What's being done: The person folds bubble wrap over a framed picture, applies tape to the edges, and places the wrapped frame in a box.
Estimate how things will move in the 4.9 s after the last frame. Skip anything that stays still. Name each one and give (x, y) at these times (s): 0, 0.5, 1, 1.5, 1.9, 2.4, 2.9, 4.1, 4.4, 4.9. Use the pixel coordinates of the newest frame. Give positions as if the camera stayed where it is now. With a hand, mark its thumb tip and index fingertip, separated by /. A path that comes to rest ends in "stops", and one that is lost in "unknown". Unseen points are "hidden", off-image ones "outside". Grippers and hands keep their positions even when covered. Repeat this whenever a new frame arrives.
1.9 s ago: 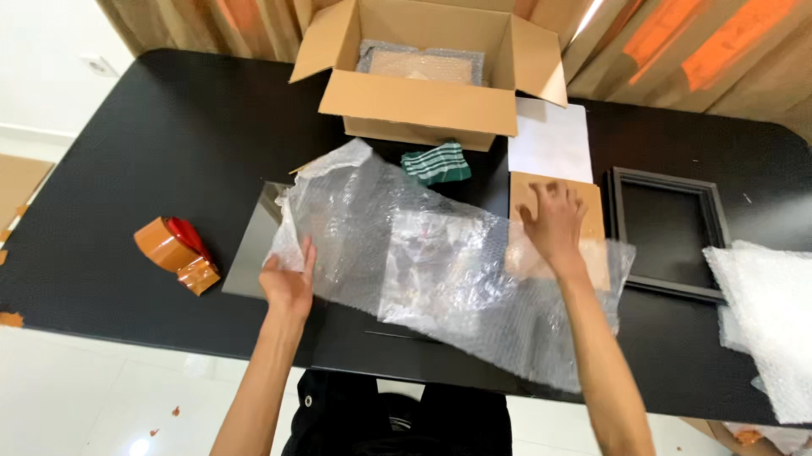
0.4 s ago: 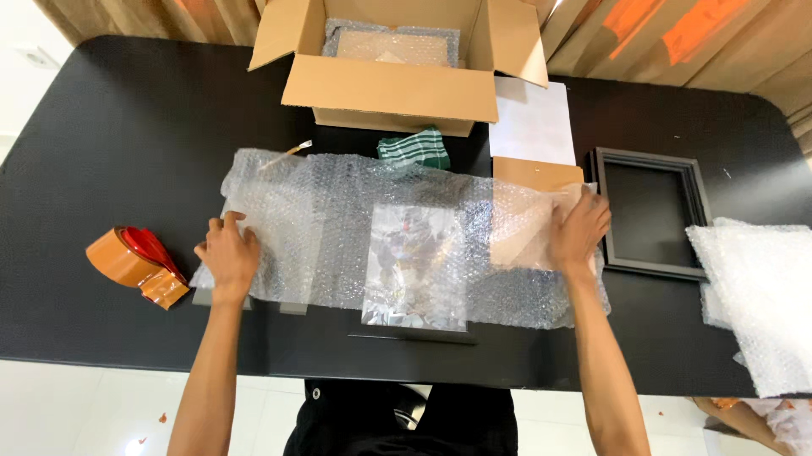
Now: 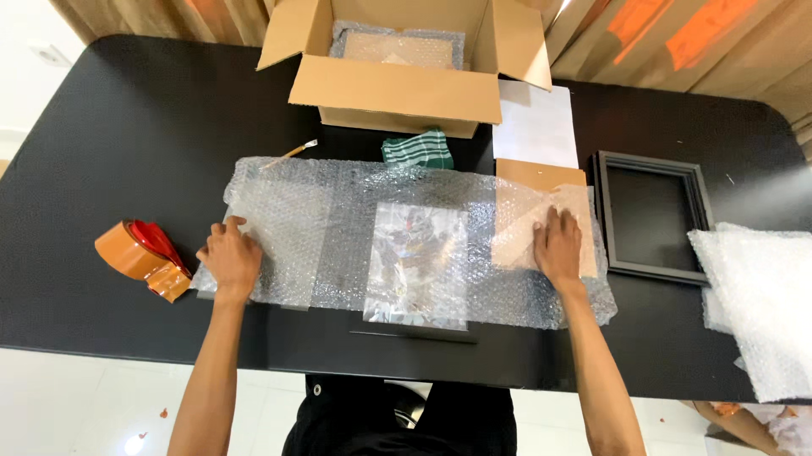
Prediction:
black-framed picture: (417, 265) (417, 265) (417, 265) (417, 265) (417, 265) (417, 265) (421, 271) (427, 281) stops
left hand: (244, 243)/(242, 228) (349, 317)/(346, 306) (369, 312)/(352, 294) (358, 307)/(348, 290) (365, 314)/(349, 290) (373, 321)/(349, 300) (374, 320)/(351, 297) (379, 312)/(357, 305) stops
right hand: (535, 224)/(551, 209) (499, 324)/(497, 324) (473, 319)/(488, 307) (482, 320)/(497, 307) (481, 320)/(493, 307) (473, 323)/(495, 307) (472, 324)/(495, 306) (478, 332)/(487, 325) (473, 336)/(486, 335) (477, 319)/(477, 317)

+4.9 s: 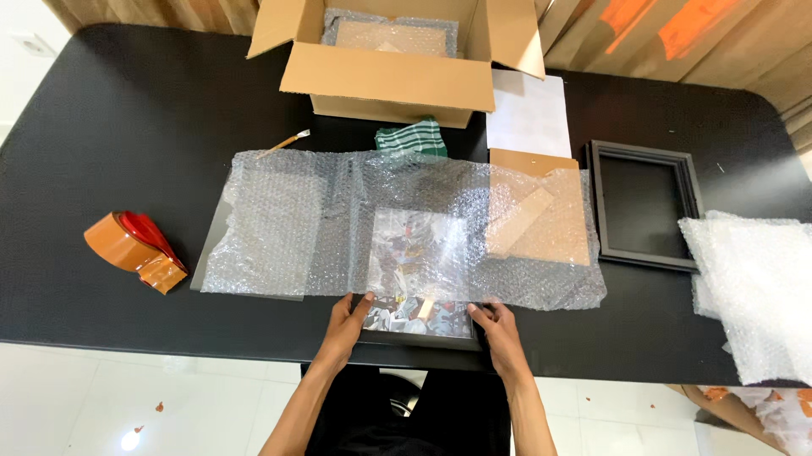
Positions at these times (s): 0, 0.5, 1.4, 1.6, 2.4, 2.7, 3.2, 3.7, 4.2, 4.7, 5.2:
black-framed picture: (419, 272) (418, 275) (413, 377) (414, 422) (416, 274) (418, 226) (414, 230) (411, 233) (418, 230) (416, 227) (419, 233)
left hand: (370, 294)/(346, 292) (373, 297)/(351, 298) (361, 405)/(367, 386) (358, 445)/(369, 428) (363, 304)/(363, 291) (378, 244)/(378, 241) (379, 254)/(377, 250) (369, 256)/(364, 252) (377, 248)/(370, 233) (365, 212)/(367, 220) (367, 216)/(367, 217)
right hand: (470, 306)/(470, 304) (471, 312)/(475, 307) (473, 409)/(478, 381) (475, 455)/(469, 429) (486, 310)/(486, 289) (471, 257)/(472, 246) (467, 267)/(467, 256) (464, 268)/(463, 256) (484, 241)/(477, 242) (474, 238)/(471, 240) (473, 219)/(467, 227)

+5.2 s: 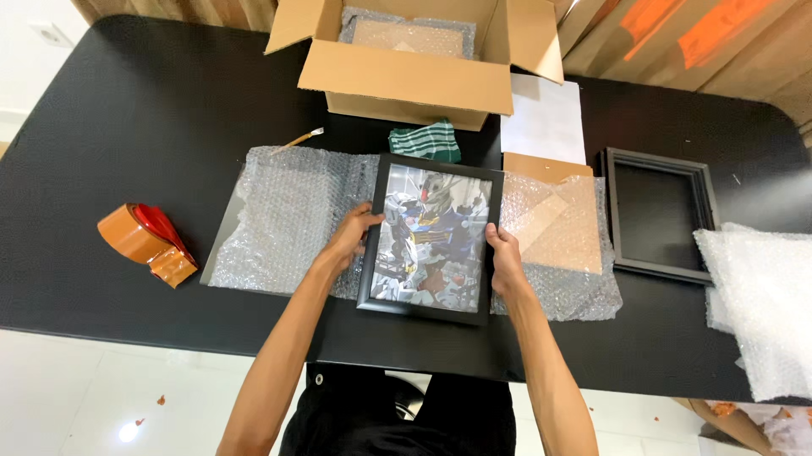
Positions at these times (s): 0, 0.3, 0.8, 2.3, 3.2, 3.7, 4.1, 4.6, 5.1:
left hand: (379, 217)/(379, 218) (382, 198)/(381, 208) (382, 206)/(380, 211) (378, 198)/(369, 196) (381, 204)/(369, 205) (375, 205)/(371, 197) (368, 226)/(375, 219) (367, 224)/(373, 217) (357, 221)/(362, 213)
right hand: (486, 224)/(480, 232) (482, 220)/(475, 229) (480, 226)/(479, 232) (475, 213)/(480, 217) (480, 218)/(482, 215) (477, 220)/(480, 219) (484, 247)/(479, 244) stops

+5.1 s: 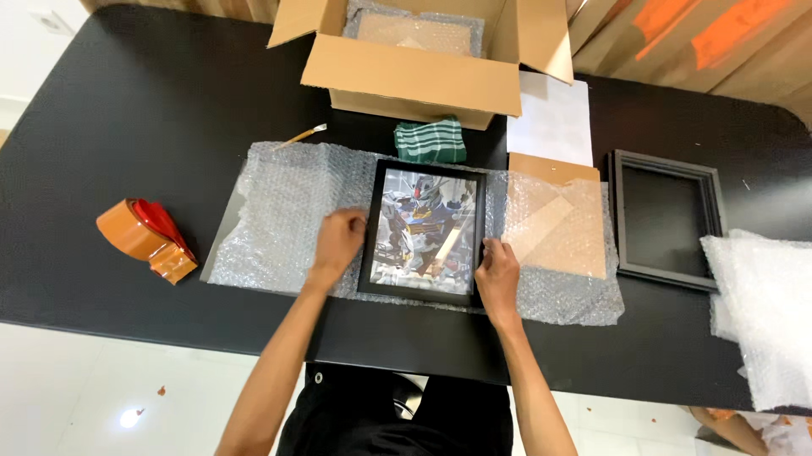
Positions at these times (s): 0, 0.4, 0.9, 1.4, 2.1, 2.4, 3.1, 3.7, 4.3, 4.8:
long bubble wrap sheet: (415, 233) (415, 233) (416, 236) (423, 239) (473, 241) stops
left hand: (359, 219)/(365, 212) (261, 221)/(261, 210) (243, 232)/(226, 228) (294, 214)/(282, 206) (470, 265)/(470, 236) (494, 277)/(497, 258) (439, 275)/(444, 246) (448, 263)/(456, 247) (426, 253)/(425, 229) (429, 256)/(427, 231)
right hand: (491, 253)/(483, 244) (455, 259)/(452, 252) (294, 293)/(290, 270) (319, 243)/(322, 231) (470, 213)/(470, 211) (498, 222)/(504, 206) (445, 237)/(450, 215) (463, 229)/(469, 207) (449, 228)/(456, 204) (443, 209)/(455, 185)

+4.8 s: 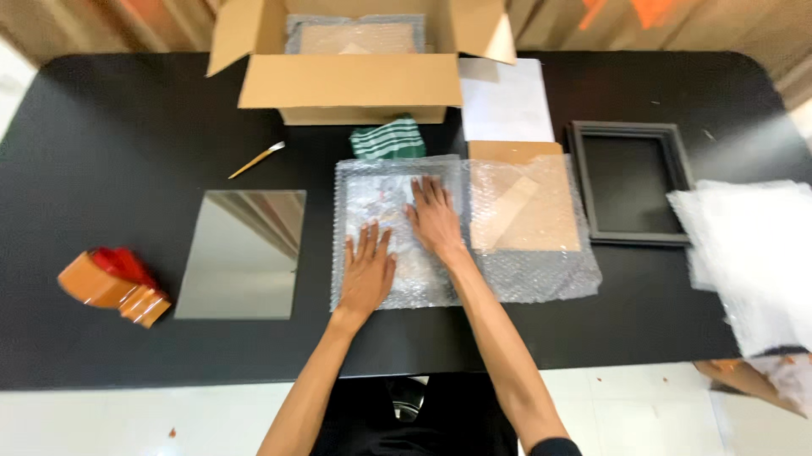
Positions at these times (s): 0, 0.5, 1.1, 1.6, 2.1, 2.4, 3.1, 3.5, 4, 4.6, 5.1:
long bubble wrap sheet: (441, 232) (445, 233) (447, 237) (446, 238) (428, 231) (405, 230) (387, 232) stops
left hand: (395, 256)/(391, 232) (398, 256)/(397, 231) (540, 312)/(542, 295) (556, 292)/(558, 283) (454, 208)/(451, 199) (385, 225)/(387, 218) (313, 241)/(312, 231) (375, 272)/(371, 249) (356, 282)/(357, 259) (350, 292)/(351, 269) (317, 308)/(328, 297)
right hand: (407, 208)/(415, 182) (441, 196)/(449, 178) (567, 246)/(588, 243) (592, 258)/(601, 243) (458, 247)/(460, 230) (444, 231)/(449, 214) (408, 254)/(410, 232) (379, 240)/(379, 212) (375, 210)/(378, 185) (322, 207)/(323, 184) (304, 214)/(301, 198)

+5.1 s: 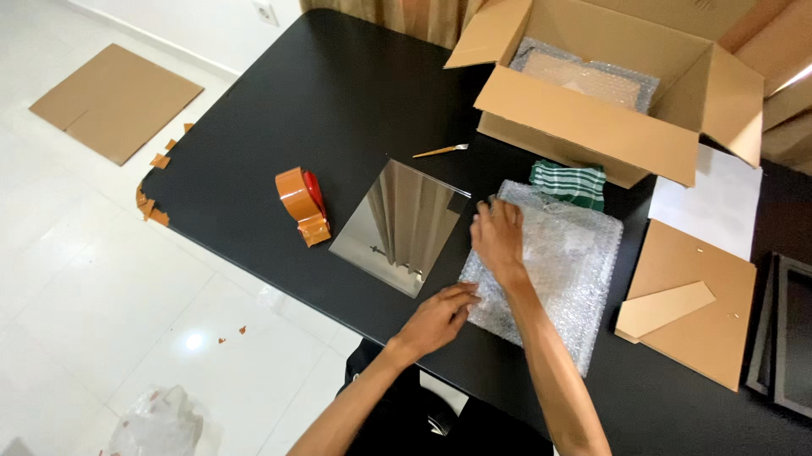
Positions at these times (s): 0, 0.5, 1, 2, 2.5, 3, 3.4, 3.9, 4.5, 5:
red dispenser with brown tape: (303, 203) (303, 203) (312, 203) (363, 182) (452, 184) (474, 194) (470, 208) (464, 207) (459, 202) (464, 209)
left hand: (468, 307)/(480, 302) (268, 224)/(278, 215) (276, 195)/(285, 186) (328, 184)/(326, 173) (444, 190)/(437, 178) (470, 208)/(455, 185) (479, 269)/(477, 214) (500, 237)/(503, 218) (487, 235)/(500, 207) (487, 237)/(502, 207)
right hand: (475, 216)/(480, 201) (342, 237)/(341, 227) (289, 214)/(299, 189) (406, 224)/(402, 229) (480, 236)/(481, 251) (525, 253)/(530, 268) (517, 258)/(522, 269) (509, 269)/(514, 281) (511, 280)/(512, 293) (512, 291)/(516, 301)

